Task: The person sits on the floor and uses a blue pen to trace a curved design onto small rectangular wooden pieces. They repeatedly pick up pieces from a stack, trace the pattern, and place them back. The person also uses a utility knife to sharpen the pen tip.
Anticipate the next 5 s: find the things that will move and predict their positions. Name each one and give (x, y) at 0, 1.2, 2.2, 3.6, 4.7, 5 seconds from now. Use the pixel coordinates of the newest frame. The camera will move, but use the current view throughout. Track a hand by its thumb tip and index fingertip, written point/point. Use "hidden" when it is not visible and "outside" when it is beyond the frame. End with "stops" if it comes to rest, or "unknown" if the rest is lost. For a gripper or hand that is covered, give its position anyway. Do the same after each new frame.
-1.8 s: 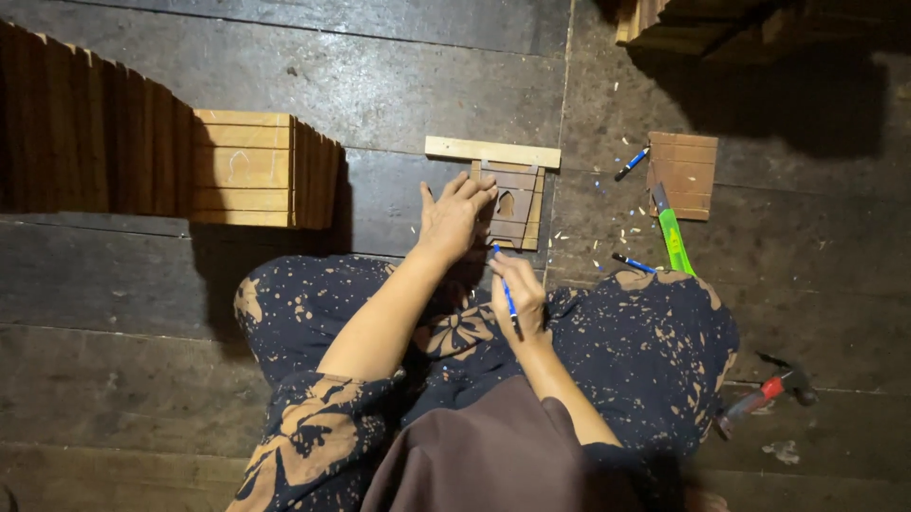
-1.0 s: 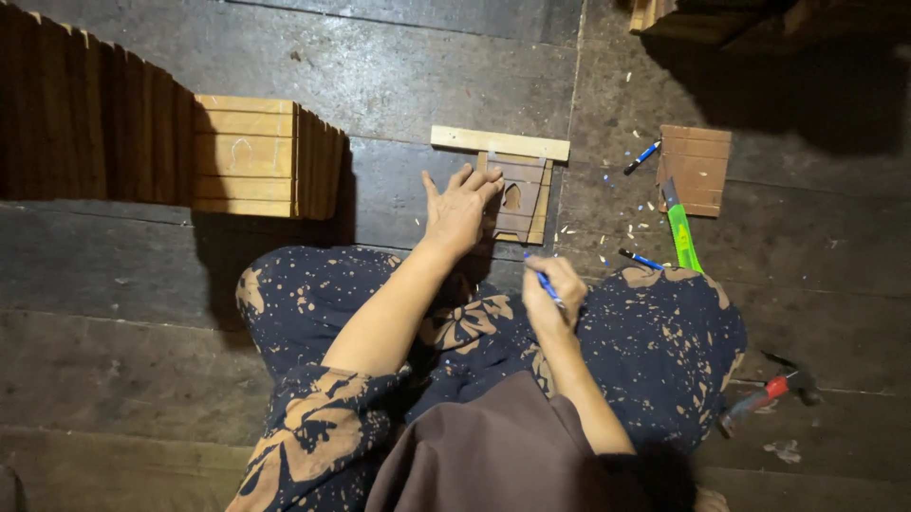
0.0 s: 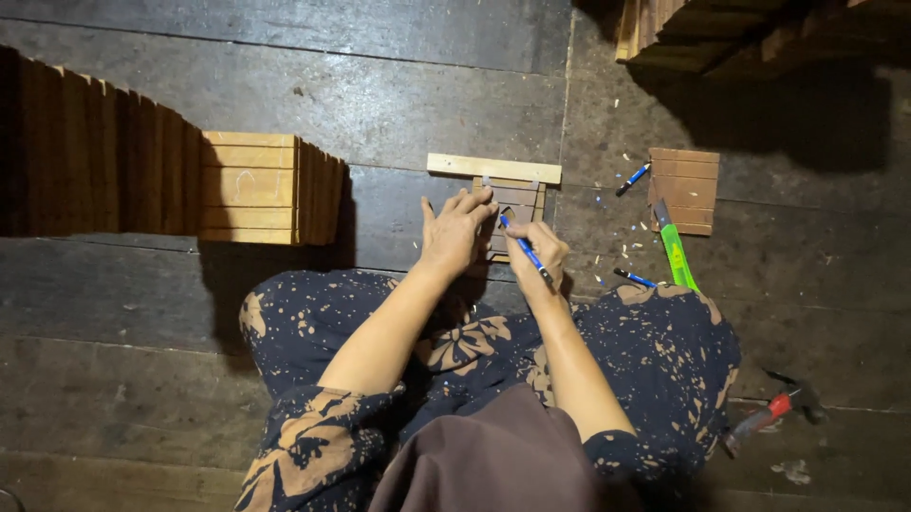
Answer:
blue pen: (527, 250) (541, 226) (503, 253) (480, 253) (474, 234) (496, 182)
left hand: (484, 250)/(495, 212) (484, 249)/(494, 214) (486, 249)/(495, 210) (489, 221)/(497, 212) (487, 223)/(497, 212) (485, 249)/(494, 214)
right hand: (506, 229)/(506, 232) (517, 232)/(519, 227) (497, 238)/(498, 234) (489, 235)/(489, 238) (489, 218)/(487, 220) (487, 212)/(497, 196)

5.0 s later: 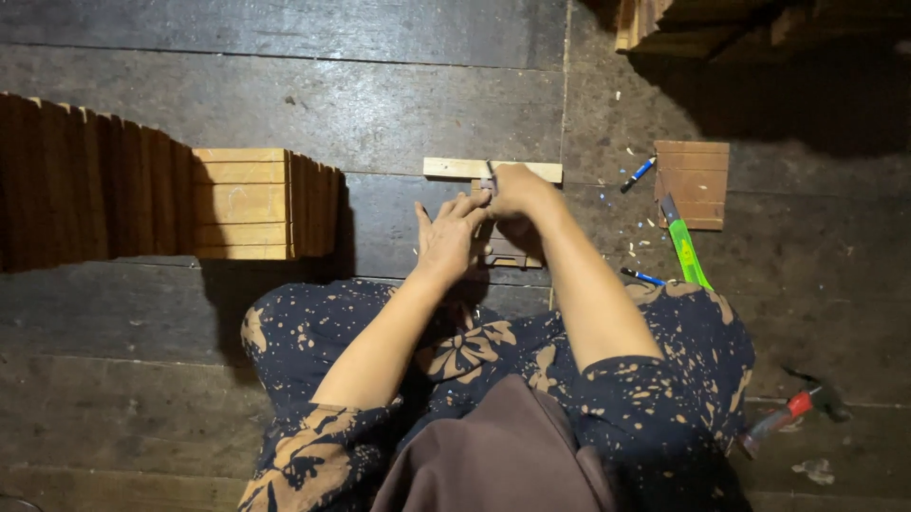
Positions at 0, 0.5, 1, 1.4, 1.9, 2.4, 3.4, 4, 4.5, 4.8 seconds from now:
blue pen: (492, 185) (521, 183) (497, 197) (589, 234) (539, 243) (538, 247) (571, 244) (579, 238) stops
dark brown template with a curved cutout: (507, 233) (501, 226) (500, 232) (505, 220) (503, 221) (504, 221) (587, 221) (587, 222) stops
grooved light wooden piece: (510, 232) (506, 226) (505, 229) (512, 222) (508, 221) (508, 220) (507, 217) (335, 211) (253, 184) (248, 186)
left hand: (482, 255)/(491, 218) (484, 253)/(490, 215) (483, 251)/(489, 217) (484, 252)/(490, 214) (484, 254)/(489, 215) (484, 253)/(491, 215) (536, 252)/(501, 197) (367, 261)/(315, 185) (290, 215)/(243, 183) (299, 212)/(242, 182)
right hand: (483, 216)/(494, 199) (499, 213)/(506, 211) (490, 211)/(499, 201) (559, 229)/(564, 213) (519, 225)/(517, 222) (512, 238)/(511, 232) (578, 267)/(581, 242) (571, 264)/(584, 239) stops

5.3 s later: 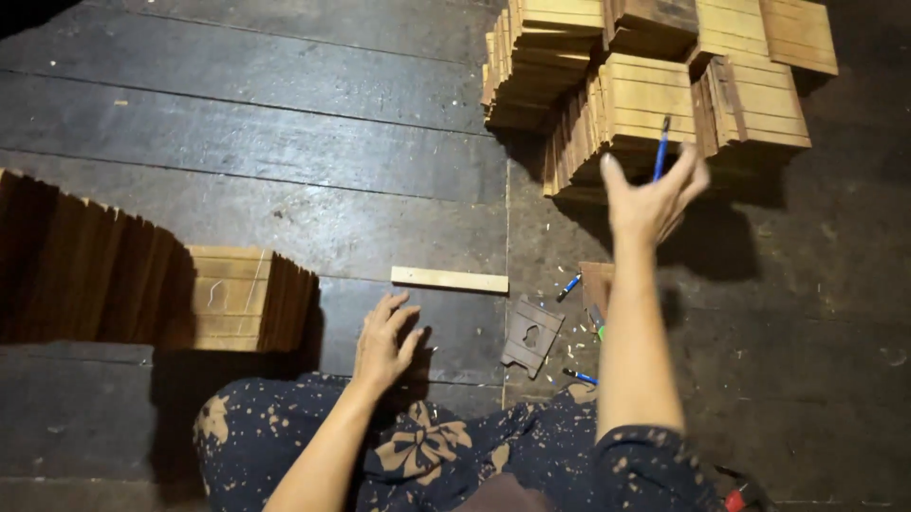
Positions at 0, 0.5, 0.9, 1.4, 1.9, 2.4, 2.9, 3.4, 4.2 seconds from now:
blue pen: (660, 154) (651, 219) (479, 375) (474, 366) (518, 350) (534, 346) (464, 350) (478, 355) (472, 354)
dark brown template with a curved cutout: (531, 336) (531, 336) (531, 336) (531, 336) (531, 336) (537, 331) (462, 328) stops
grooved light wooden piece: (651, 100) (618, 170) (459, 347) (452, 339) (452, 322) stops
left hand: (420, 334)/(419, 312) (431, 322)/(423, 299) (442, 346)/(436, 313) (434, 339)/(428, 307) (445, 370)/(446, 321) (445, 371)/(447, 316) (439, 363)/(437, 304) (436, 361)/(439, 302) (446, 362)/(438, 305)
right hand: (605, 163)/(685, 144) (592, 216)/(657, 205) (432, 395)/(489, 366) (442, 388)/(483, 360) (488, 362)/(518, 343) (512, 360)/(550, 341) (447, 364)/(482, 335) (464, 372)/(482, 341) (458, 359)/(474, 333)

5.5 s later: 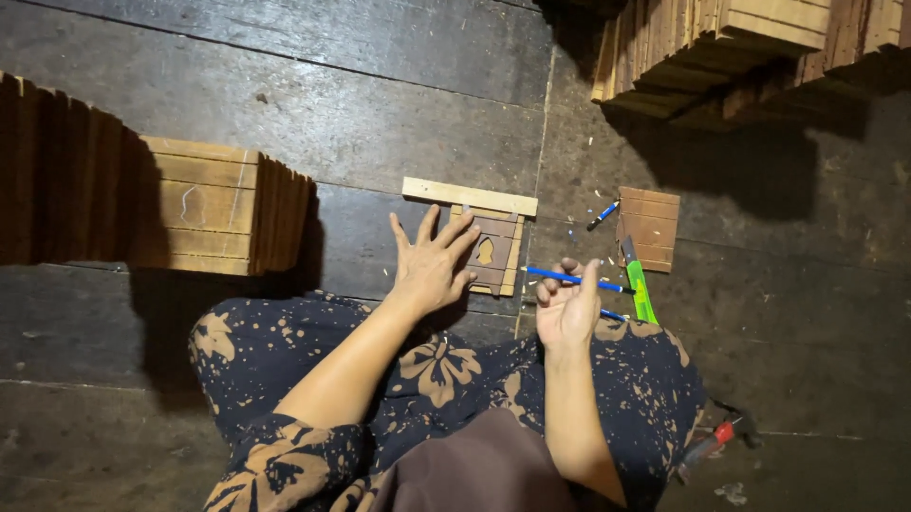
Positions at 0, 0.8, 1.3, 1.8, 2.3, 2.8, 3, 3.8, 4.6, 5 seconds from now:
blue pen: (575, 280) (543, 250) (525, 337) (549, 250) (544, 284) (512, 327) (479, 327) (438, 280) (445, 274) (470, 347)
left hand: (471, 277)/(477, 232) (470, 274)/(475, 231) (470, 273)/(476, 232) (469, 273)/(476, 230) (469, 272)/(477, 231) (478, 235)/(474, 234) (478, 209)/(479, 208) (478, 210)/(494, 148) (481, 202)/(496, 149) (480, 226)/(495, 167)
right hand: (600, 262)/(566, 263) (525, 235)/(527, 226) (497, 326)/(496, 322) (526, 235)/(531, 227) (520, 281)/(518, 275) (496, 311)/(490, 303) (469, 301)/(462, 291) (464, 247)/(459, 248) (470, 244)/(464, 252) (460, 331)/(452, 322)

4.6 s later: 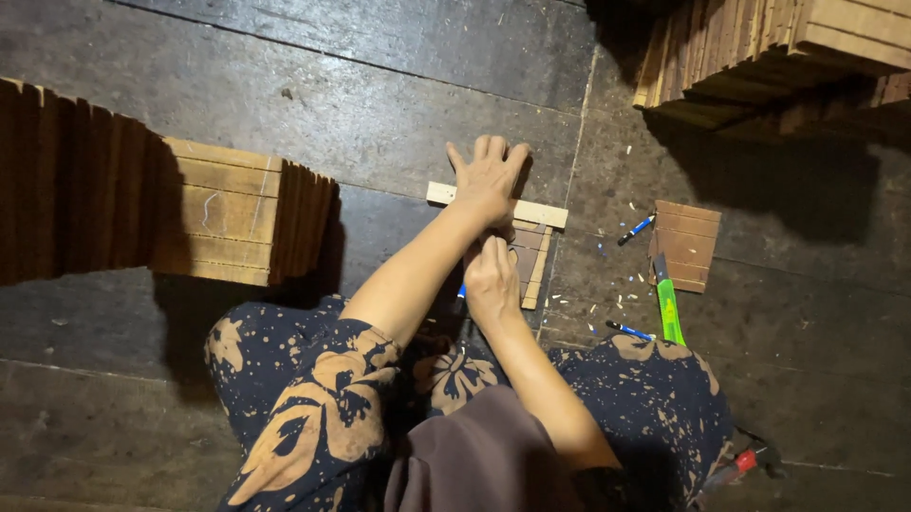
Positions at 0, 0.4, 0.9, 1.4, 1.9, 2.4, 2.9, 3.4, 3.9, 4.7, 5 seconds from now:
blue pen: (465, 284) (489, 367) (510, 356) (489, 367) (503, 354) (524, 355) (509, 353) (510, 353) (545, 343) (531, 297) (539, 300)
left hand: (507, 211)/(527, 156) (504, 235)/(525, 175) (498, 281)/(508, 244) (493, 280)/(505, 241) (492, 279)/(504, 240) (490, 283)/(505, 242) (492, 282)/(506, 241) (491, 284)/(506, 242) (490, 285)/(502, 245) stops
right hand: (493, 255)/(486, 262) (479, 350)/(471, 339) (501, 335)/(495, 326) (480, 344)/(467, 336) (492, 331)/(485, 324) (520, 340)/(512, 332) (496, 328)/(489, 324) (508, 330)/(500, 325) (532, 319)/(526, 315) (517, 274)/(513, 277) (517, 278)/(517, 282)

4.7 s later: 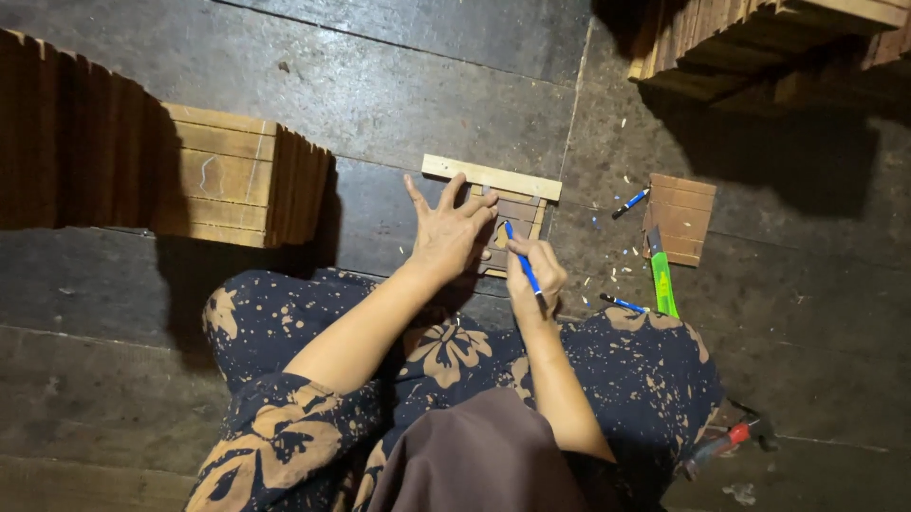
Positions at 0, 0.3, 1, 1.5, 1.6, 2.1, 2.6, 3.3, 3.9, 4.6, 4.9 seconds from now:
blue pen: (525, 266) (532, 266) (535, 269) (540, 235) (532, 240) (510, 279) (495, 269) (485, 257) (476, 264) (559, 234) (523, 288)
left hand: (486, 255)/(492, 215) (485, 255)/(491, 215) (485, 255)/(492, 216) (486, 253)/(492, 215) (488, 253)/(493, 214) (484, 250)/(491, 218) (479, 239)/(493, 219) (484, 233)/(491, 222) (482, 223)/(493, 220) (485, 248)/(491, 221) (485, 250)/(490, 217)
right hand: (512, 244)/(508, 246) (511, 245)/(511, 249) (509, 254)/(509, 253) (514, 244)/(514, 237) (515, 249)/(514, 241) (505, 264)/(497, 254) (495, 248)/(497, 254) (494, 241)/(491, 253) (485, 255)/(482, 262) (531, 242)/(526, 234) (513, 273)/(505, 267)

